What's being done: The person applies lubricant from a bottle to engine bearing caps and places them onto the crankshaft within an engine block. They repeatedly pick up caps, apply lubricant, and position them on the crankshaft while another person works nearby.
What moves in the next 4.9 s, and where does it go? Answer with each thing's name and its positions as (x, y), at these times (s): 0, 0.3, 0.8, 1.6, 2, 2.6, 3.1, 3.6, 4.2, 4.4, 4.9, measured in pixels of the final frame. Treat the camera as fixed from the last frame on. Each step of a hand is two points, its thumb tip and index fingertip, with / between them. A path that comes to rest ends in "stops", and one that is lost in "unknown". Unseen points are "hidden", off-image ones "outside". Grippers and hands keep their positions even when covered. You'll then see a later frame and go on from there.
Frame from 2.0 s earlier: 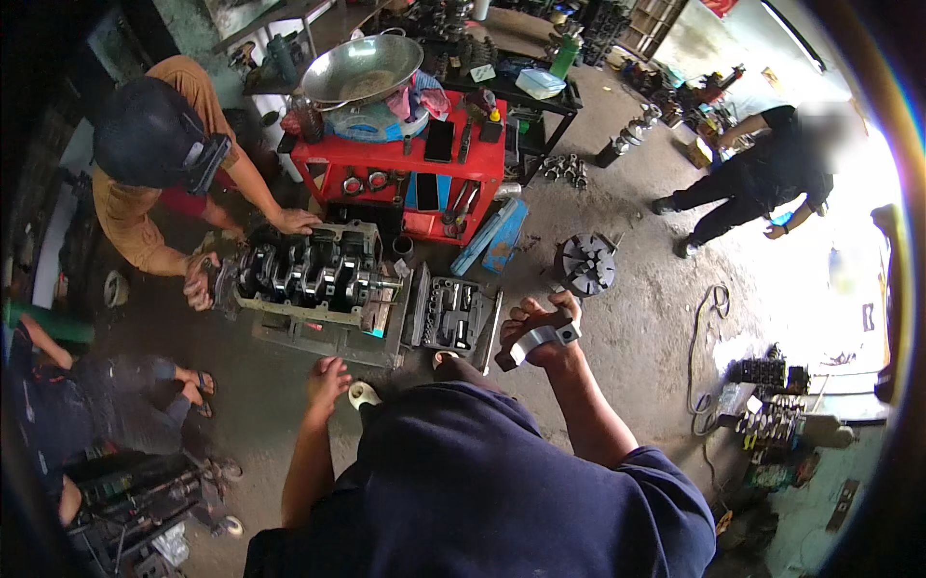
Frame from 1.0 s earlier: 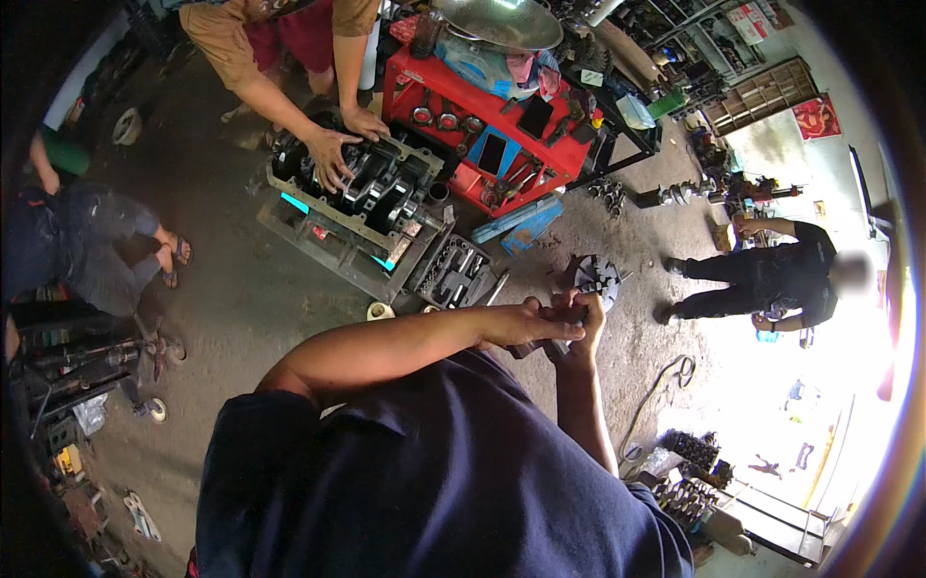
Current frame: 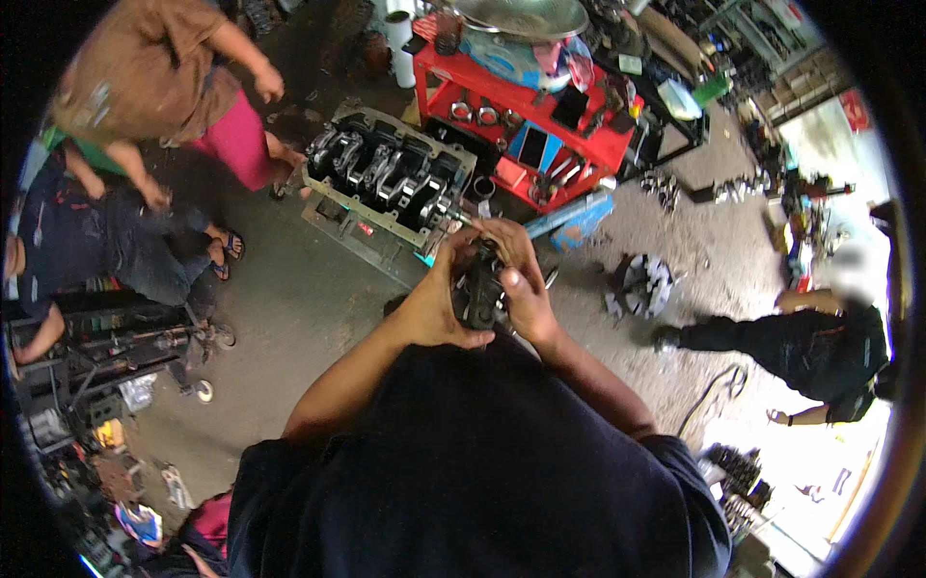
metal bearing cap: (480, 286) (436, 232) (414, 175) (412, 190) (415, 193) hidden hidden hidden hidden hidden hidden
left hand: (490, 338)/(473, 228) (441, 278)/(439, 189) (410, 202)/(427, 158) (400, 212)/(432, 182) (393, 215)/(433, 182) (562, 142)/(590, 100) (576, 132)/(600, 107) (578, 132)/(596, 111) (578, 134)/(586, 116) (580, 131)/(592, 114) (596, 142)/(621, 120)
right hand: (504, 280)/(489, 217) (493, 242)/(507, 228) (450, 416)/(465, 423) (412, 430)/(419, 435) (415, 430)/(418, 434) (498, 413)/(503, 418) (462, 468)/(462, 472) (472, 454)/(474, 457) (466, 433)/(471, 444) (465, 432)/(469, 440) (473, 429)/(475, 436)

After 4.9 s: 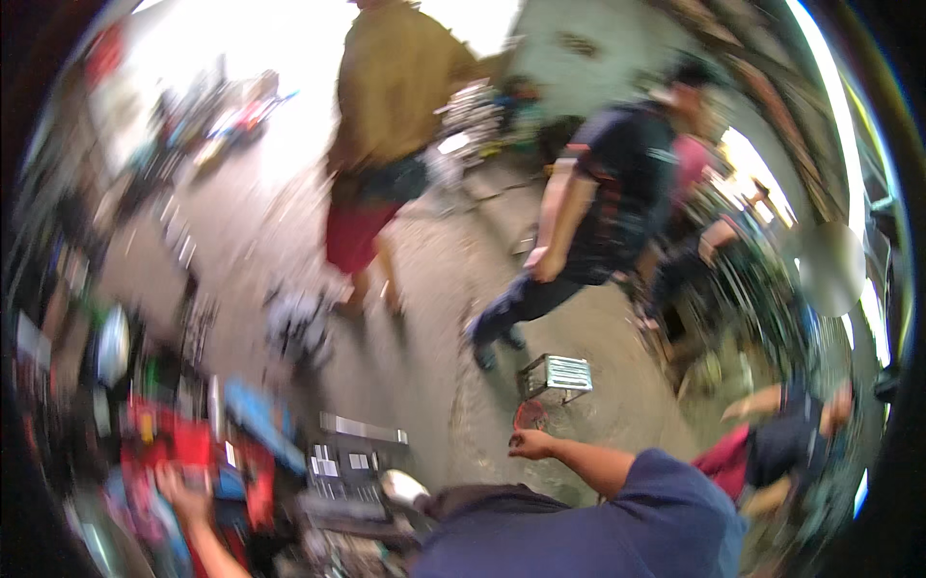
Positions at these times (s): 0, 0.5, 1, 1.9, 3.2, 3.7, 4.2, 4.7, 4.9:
metal bearing cap: (192, 480) outside outside outside outside stops
left hand: (198, 470)/(166, 458) outside outside outside/(319, 570) outside outside outside outside outside
right hand: (507, 454)/(511, 445) (499, 444)/(500, 441) (502, 433)/(501, 428) (506, 434)/(503, 427) (533, 520)/(532, 512) (536, 567)/(538, 563) outside outside outside

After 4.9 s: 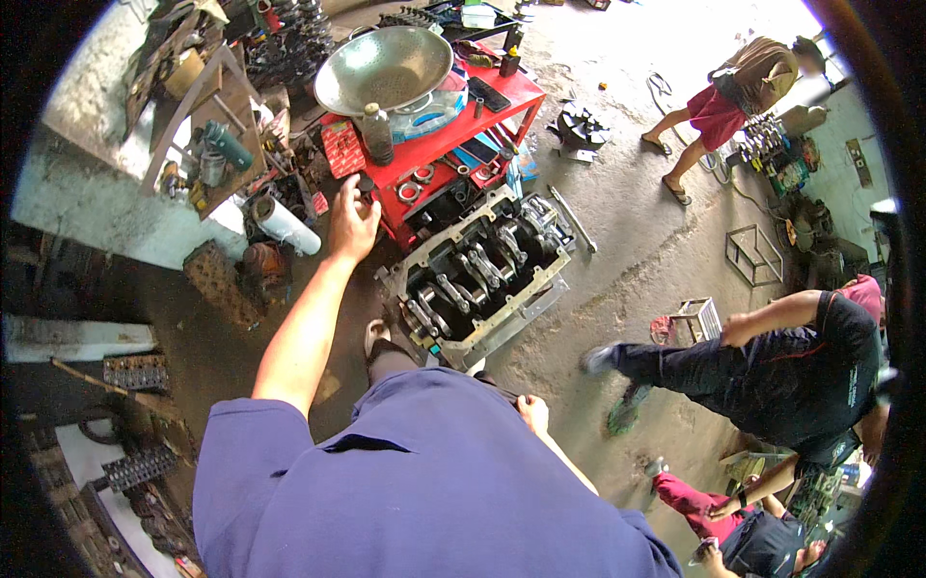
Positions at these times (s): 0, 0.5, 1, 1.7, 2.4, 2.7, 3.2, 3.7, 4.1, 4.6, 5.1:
clear plastic lubricant bottle: (376, 136) (380, 133) (338, 131) (274, 229) (336, 272) (328, 266) (321, 359) (318, 416) (347, 460) (380, 463) (392, 204)
left hand: (377, 205)/(356, 178) (387, 129)/(385, 111) (325, 123)/(319, 102) (287, 208)/(304, 215) (359, 232)/(372, 221) (319, 265)/(337, 240) (339, 291)/(359, 301) (337, 365)/(360, 378) (371, 436)/(372, 438) (362, 398)/(380, 387) (354, 310)/(362, 307)
right hand: (519, 396)/(522, 406) (453, 420)/(451, 432) (426, 427)/(422, 430) (415, 428)/(411, 428) (360, 301)/(352, 302) (302, 270)/(340, 257) (315, 314)/(338, 323) (319, 379)/(337, 390) (335, 447)/(363, 456) (374, 446)/(397, 454) (375, 200)/(406, 197)

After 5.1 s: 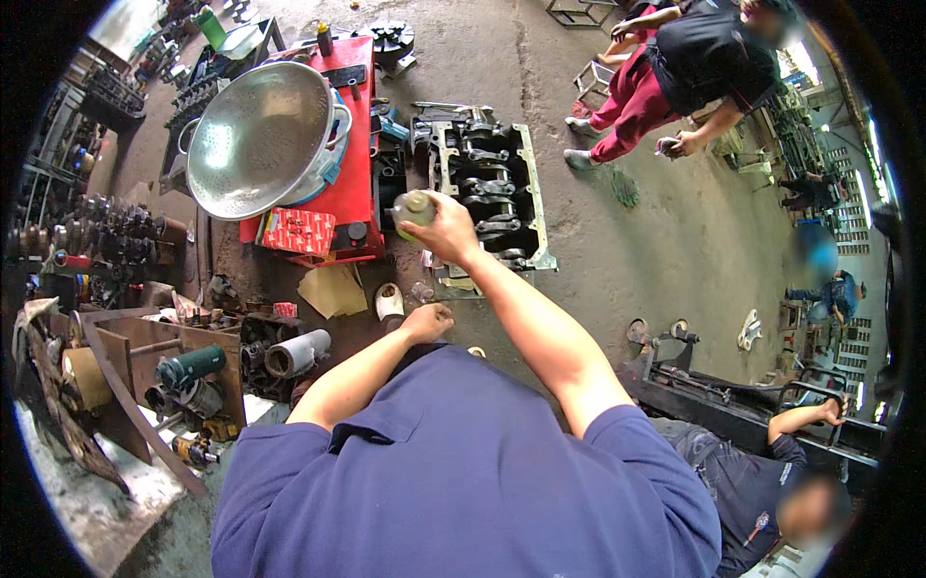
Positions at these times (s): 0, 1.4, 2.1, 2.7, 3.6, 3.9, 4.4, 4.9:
clear plastic lubricant bottle: (414, 214) (589, 377) (627, 405) (633, 395) (625, 389) (625, 382) (643, 314) (663, 283)
left hand: (451, 322)/(447, 314) (514, 275)/(470, 251) (512, 272)/(467, 260) (511, 266)/(477, 259) (497, 277)/(480, 254) (497, 269)/(485, 251) (514, 276)/(472, 259) (522, 265)/(469, 267)
right hand: (400, 226)/(415, 197) (587, 375)/(606, 368) (629, 400)/(644, 392) (628, 391)/(638, 382) (622, 386)/(634, 380) (623, 382)/(636, 373) (642, 319)/(651, 299) (662, 286)/(667, 265)

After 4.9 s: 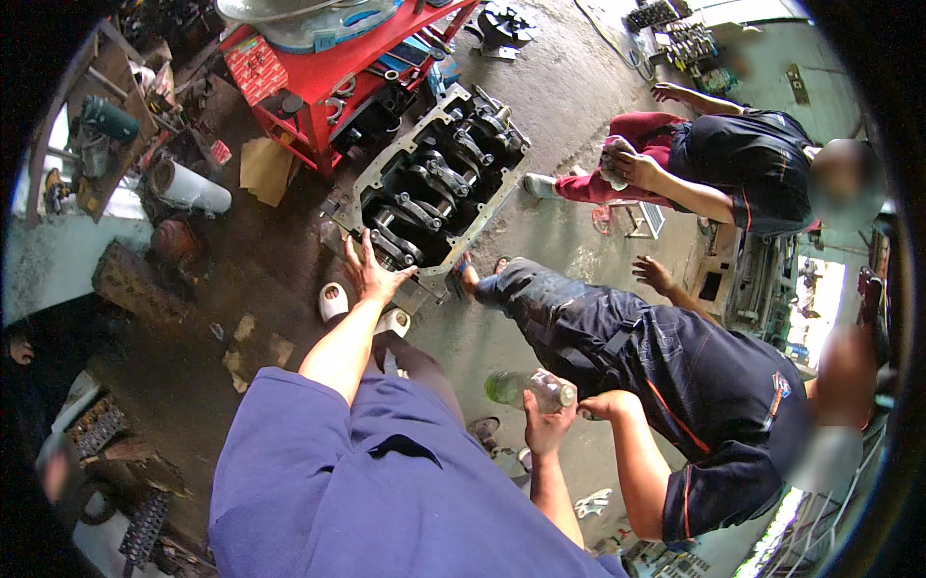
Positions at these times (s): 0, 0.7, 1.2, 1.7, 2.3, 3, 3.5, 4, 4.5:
metal bearing cap: (449, 176) (449, 176) (449, 176) (449, 176) (449, 176) (435, 181) (428, 182) (426, 187) (429, 179)
clear plastic lubricant bottle: (530, 390) (529, 349) (502, 311) (533, 293) (545, 315) (543, 325) (583, 255) (570, 280) (564, 280)
left hand: (413, 269)/(364, 227) (410, 257)/(367, 229) (407, 259)/(379, 225) (391, 247)/(372, 231) (403, 238)/(376, 210) (450, 206)/(423, 160) (439, 205)/(416, 168) (444, 203)/(412, 166) (447, 198)/(414, 158)
right hand: (526, 392)/(548, 376) (521, 358)/(535, 330) (495, 325)/(504, 290) (522, 297)/(546, 283) (544, 313)/(567, 305) (545, 317)/(567, 302) (587, 250)/(600, 237) (577, 270)/(592, 258) (572, 271)/(589, 260)

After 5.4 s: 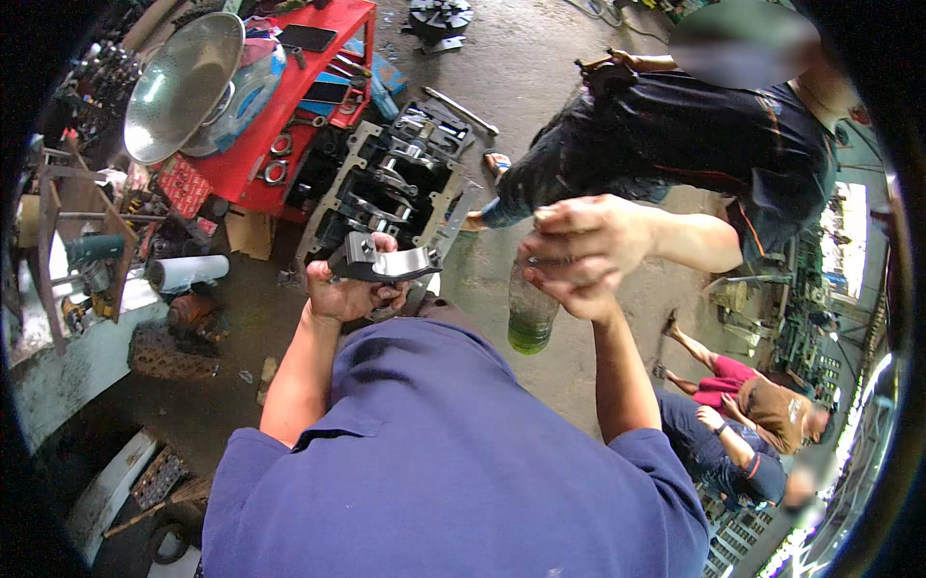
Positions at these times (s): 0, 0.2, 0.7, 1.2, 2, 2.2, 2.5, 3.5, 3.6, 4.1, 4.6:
metal bearing cap: (385, 264) (418, 249) (398, 250) (418, 240) (433, 274) (432, 278) (427, 291) (529, 330) (519, 328) (448, 314) (357, 377)
clear plastic lubricant bottle: (532, 296) (559, 257) (698, 139) (699, 240) (582, 261) (547, 306) (502, 305) (580, 395) (576, 387) (592, 302) (566, 250)
left hand: (317, 263)/(390, 243) (346, 240)/(426, 231) (328, 250)/(399, 231) (345, 230)/(428, 227) (364, 253)/(435, 259) (369, 257)/(435, 263) (367, 265)/(437, 276) (498, 273)/(536, 324) (482, 275)/(524, 321) (364, 295)/(454, 300) (292, 377)/(366, 353)
right hand: (529, 278)/(523, 247) (557, 232)/(553, 188) (754, 158)/(730, 94) (649, 172)/(654, 158) (569, 252)/(593, 244) (535, 288)/(555, 258) (499, 331)/(484, 276) (600, 367)/(632, 324) (620, 347)/(624, 315) (601, 259)/(585, 254) (579, 226)/(602, 212)

